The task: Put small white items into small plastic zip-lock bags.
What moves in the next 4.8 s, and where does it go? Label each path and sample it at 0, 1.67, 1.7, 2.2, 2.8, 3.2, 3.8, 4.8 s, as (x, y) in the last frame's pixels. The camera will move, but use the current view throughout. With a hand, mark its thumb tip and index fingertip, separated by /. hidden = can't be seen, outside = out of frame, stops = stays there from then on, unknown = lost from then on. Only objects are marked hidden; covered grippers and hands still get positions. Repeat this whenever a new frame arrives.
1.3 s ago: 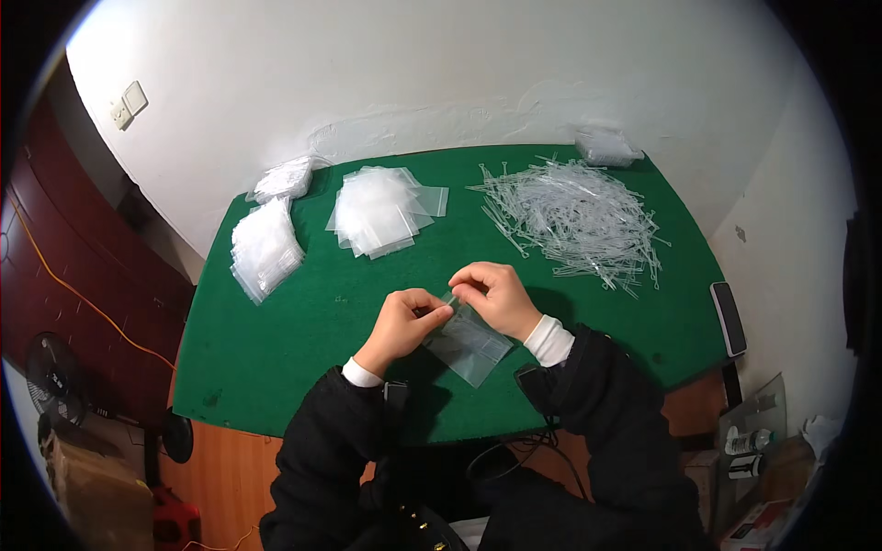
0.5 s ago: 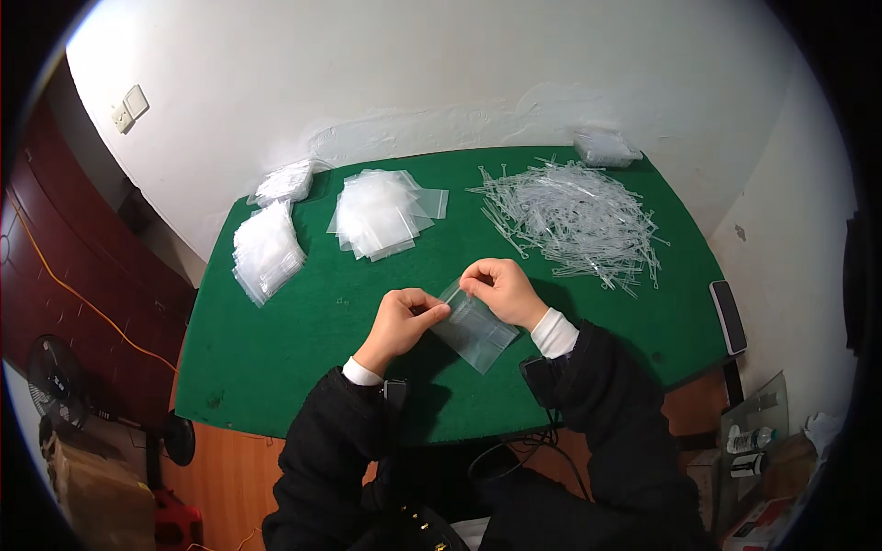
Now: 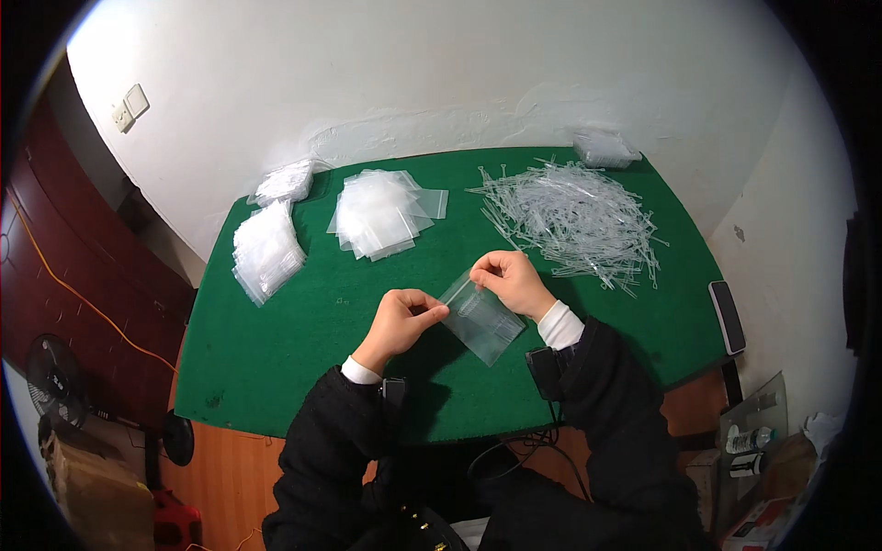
clear zip-lock bag filled with plastic sticks: (480, 320) (485, 326) (485, 326) (476, 335) (481, 323) (486, 313) (484, 338) (485, 328)
left hand: (445, 311)/(440, 314) (446, 327)/(437, 330) (446, 329)/(437, 330) (452, 312)/(445, 315) (449, 314)/(446, 320) (446, 314)/(445, 320) stops
right hand: (474, 276)/(473, 278) (469, 286)/(473, 287) (468, 287)/(471, 289) (453, 301)/(456, 304) (463, 284)/(464, 288) (473, 271)/(473, 275) (452, 307)/(444, 293) (468, 294)/(464, 289)

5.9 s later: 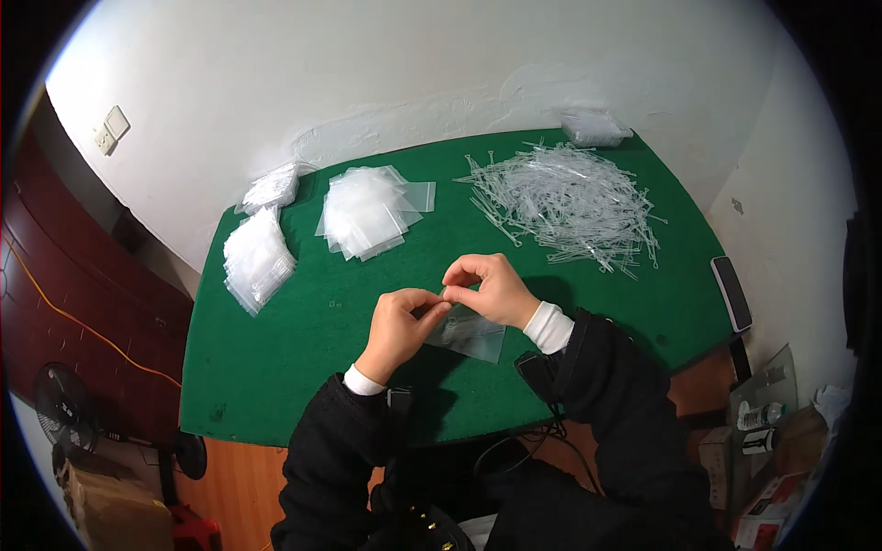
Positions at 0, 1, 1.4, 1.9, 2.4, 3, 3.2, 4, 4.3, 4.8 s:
clear zip-lock bag filled with plastic sticks: (467, 332) (483, 312) (482, 332) (485, 320) (481, 318) (441, 299) (441, 286) (458, 281) (454, 284) (435, 274)
left hand: (447, 308)/(439, 307) (440, 310)/(433, 313) (441, 311)/(435, 310) (441, 311)/(435, 310) (442, 313)/(432, 315) (417, 284)/(414, 294) (411, 278)/(414, 289) (415, 290)/(417, 278) (428, 305)/(435, 280) (411, 283)/(408, 281)
right hand: (448, 294)/(453, 287) (469, 265)/(470, 256) (451, 307)/(451, 299) (459, 293)/(466, 288) (468, 277)/(473, 276) (458, 282)/(466, 288) (467, 258)/(473, 269) (483, 236)/(485, 248) (479, 242)/(478, 257) (459, 259)/(461, 266)

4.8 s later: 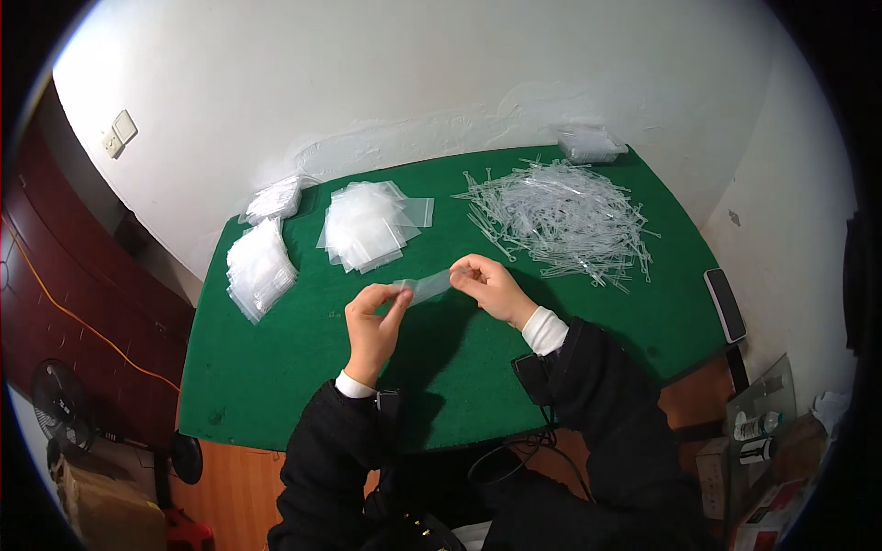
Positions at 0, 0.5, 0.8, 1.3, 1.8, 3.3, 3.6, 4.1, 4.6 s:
clear zip-lock bag filled with plastic sticks: (430, 287) (438, 293) (439, 293) (383, 287) (262, 276) (260, 283) stops
small bunch of clear plastic sticks: hidden hidden hidden hidden hidden (497, 243) (493, 237) (427, 280) (365, 268)
left hand: (408, 296)/(405, 294) (411, 296)/(413, 303) (412, 296)/(414, 303) (361, 291)/(361, 295) (262, 292)/(252, 298) (420, 277)/(410, 259) (421, 287)/(416, 277) (421, 276)/(440, 274) (364, 262)/(378, 257)
right hand: (454, 273)/(456, 280) (468, 259)/(473, 274) (469, 257)/(477, 269) (466, 262)/(473, 268) (459, 275)/(469, 275) (510, 249)/(508, 247) (498, 237)/(500, 238) (445, 290)/(439, 295) (500, 257)/(506, 257)

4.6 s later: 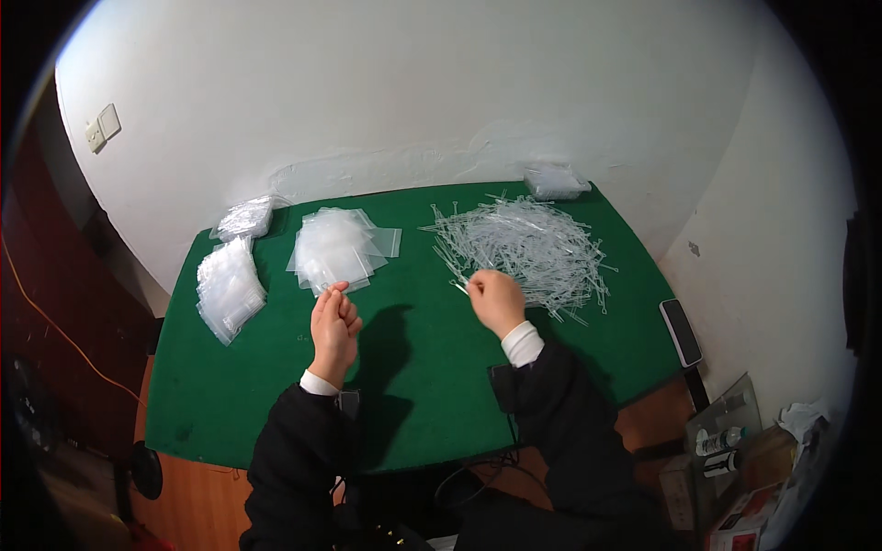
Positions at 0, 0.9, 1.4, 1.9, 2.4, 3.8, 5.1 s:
small bunch of clear plastic sticks: (335, 295) (340, 295) (349, 294) (378, 303) (386, 312) (333, 294) (345, 293)
clear plastic stick with loop end: hidden (465, 297) (439, 292) (399, 321) (390, 317) hidden hidden
left hand: (334, 289)/(348, 285) (340, 288)/(354, 286) (343, 287)/(358, 286) (363, 299)/(384, 296) (374, 309)/(400, 305) (322, 286)/(335, 285) (337, 289)/(354, 282)
right hand: (464, 289)/(469, 289) (474, 301)/(479, 301) (450, 300)/(452, 298) (406, 329)/(408, 336) (401, 330)/(404, 342) (477, 286)/(483, 286) (450, 287)/(448, 290)

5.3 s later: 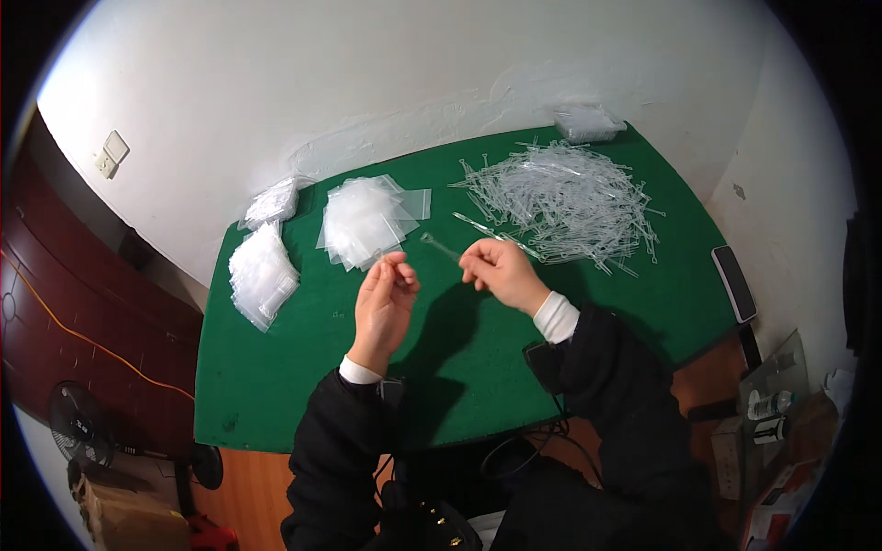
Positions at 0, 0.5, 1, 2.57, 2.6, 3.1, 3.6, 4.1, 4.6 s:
small bunch of clear plastic sticks: (389, 269) (410, 272) (417, 279) (359, 275) (358, 276) (370, 271) (399, 271) (411, 275) (410, 276)
clear plastic stick with loop end: (444, 249) (419, 276) hidden hidden hidden hidden hidden hidden hidden
clear plastic stick with loop end: hidden hidden hidden hidden hidden (496, 241) (454, 278) (430, 299) (419, 282)
left hand: (384, 263)/(401, 256) (400, 272)/(422, 266) (412, 277)/(437, 272) (348, 266)/(365, 266) (348, 266)/(365, 266) (364, 264)/(380, 261) (393, 266)/(409, 268) (408, 272)/(426, 272) (396, 273)/(417, 269)
right hand: (466, 259)/(466, 267) (439, 283)/(447, 299) (434, 289)/(445, 307) (510, 246)/(516, 248) (510, 247)/(515, 249) (504, 240)/(505, 241) (473, 249)/(468, 242) (433, 301)/(439, 309) (432, 295)/(438, 309)

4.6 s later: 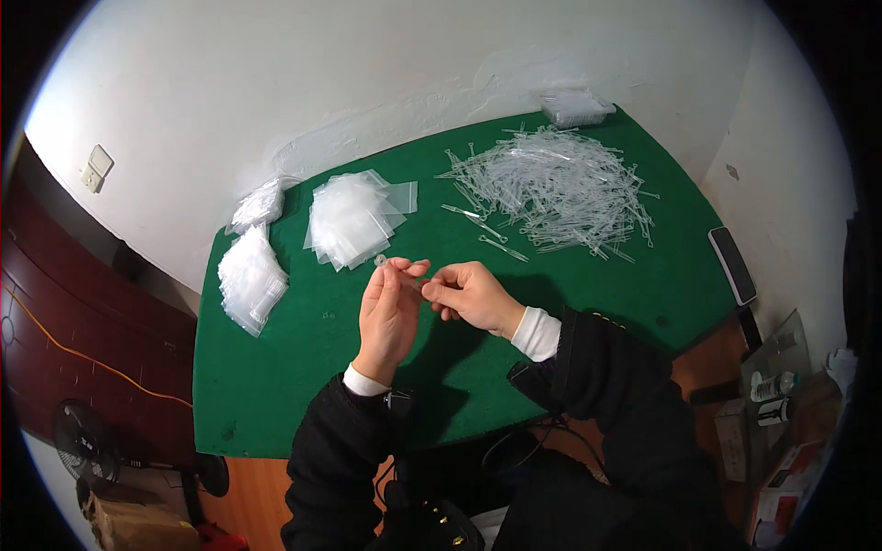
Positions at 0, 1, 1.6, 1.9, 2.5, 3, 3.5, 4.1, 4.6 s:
small bunch of clear plastic sticks: (398, 273) (406, 276) (406, 276) (393, 283) (363, 270) (364, 272) (364, 271) (391, 274) (404, 278)
clear plastic stick with loop end: (502, 248) (502, 248) (502, 248) (502, 248) (502, 248) (494, 243) (479, 224) (402, 270) (402, 285)
left hand: (384, 270)/(405, 265) (394, 274)/(415, 270) (392, 273)/(412, 277) (373, 267)/(391, 265) (356, 264)/(370, 262) (359, 265)/(371, 263) (360, 263)/(373, 260) (386, 275)/(407, 267) (400, 279)/(422, 270)
right hand: (422, 292)/(429, 305) (425, 293)/(430, 308) (424, 296)/(428, 309) (431, 289)/(439, 300) (517, 241)/(518, 242) (510, 243)/(514, 242) (490, 226)/(492, 221) (433, 283)/(430, 291) (423, 292)/(416, 298)

